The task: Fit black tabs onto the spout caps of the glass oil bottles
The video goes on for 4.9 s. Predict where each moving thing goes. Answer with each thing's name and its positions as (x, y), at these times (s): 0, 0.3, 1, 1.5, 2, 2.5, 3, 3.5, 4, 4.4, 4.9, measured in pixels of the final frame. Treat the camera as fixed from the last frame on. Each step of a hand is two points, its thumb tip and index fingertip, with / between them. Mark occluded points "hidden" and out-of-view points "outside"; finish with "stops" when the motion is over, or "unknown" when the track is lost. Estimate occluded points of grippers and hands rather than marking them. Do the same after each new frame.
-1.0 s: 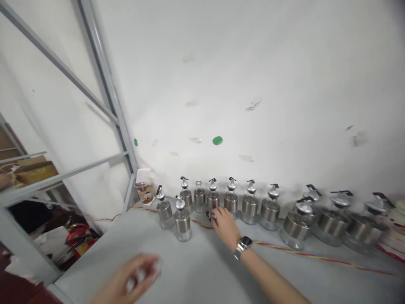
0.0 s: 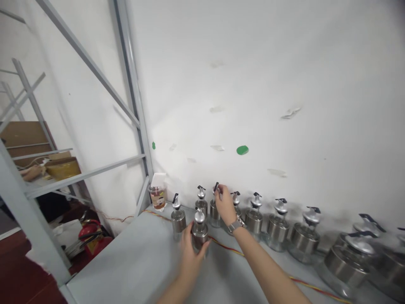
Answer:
glass oil bottle with steel sleeve: (215, 214) (215, 214) (215, 214) (215, 217) (217, 226) (222, 234) (230, 241) (232, 238) (226, 235) (218, 223) (220, 223)
silver spout cap with black tab: (218, 189) (219, 189) (216, 194) (217, 196) (218, 203) (223, 209) (229, 213) (229, 209) (224, 209) (218, 198) (218, 200)
left hand: (205, 240)/(193, 223) (207, 241)/(194, 223) (206, 242)/(195, 225) (206, 241)/(195, 224) (204, 239)/(192, 223) (206, 248)/(206, 235) (226, 220)/(224, 211) (233, 223)/(235, 210) (225, 218)/(231, 209) (224, 215)/(227, 202) (174, 256)/(171, 245)
right hand: (216, 190)/(214, 187) (215, 189)/(215, 187) (214, 193)/(214, 192) (216, 197)/(213, 194) (217, 204)/(214, 202) (218, 215)/(219, 206) (238, 227)/(230, 224) (238, 231)/(233, 231) (231, 227)/(225, 218) (263, 271)/(251, 250) outside/(260, 302)

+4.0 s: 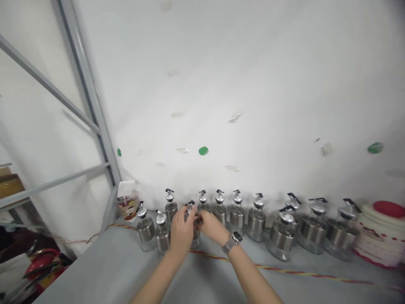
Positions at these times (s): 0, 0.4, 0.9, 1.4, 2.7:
glass oil bottle with steel sleeve: (194, 232) (185, 223) stops
silver spout cap with black tab: (190, 208) (184, 199) stops
glass oil bottle with steel sleeve: (163, 238) (163, 238) (163, 238) (163, 238) (173, 248)
black plastic tab: hidden (87, 303) (87, 303) (165, 259) (215, 212)
left hand: (191, 217)/(196, 207) (189, 214)/(192, 201) (142, 267)/(139, 256) (164, 262)/(162, 259) (175, 225)/(174, 217)
right hand: (197, 224)/(192, 217) (219, 257)/(211, 241) (230, 298)/(217, 287) (202, 275)/(200, 285) (228, 204)/(227, 207)

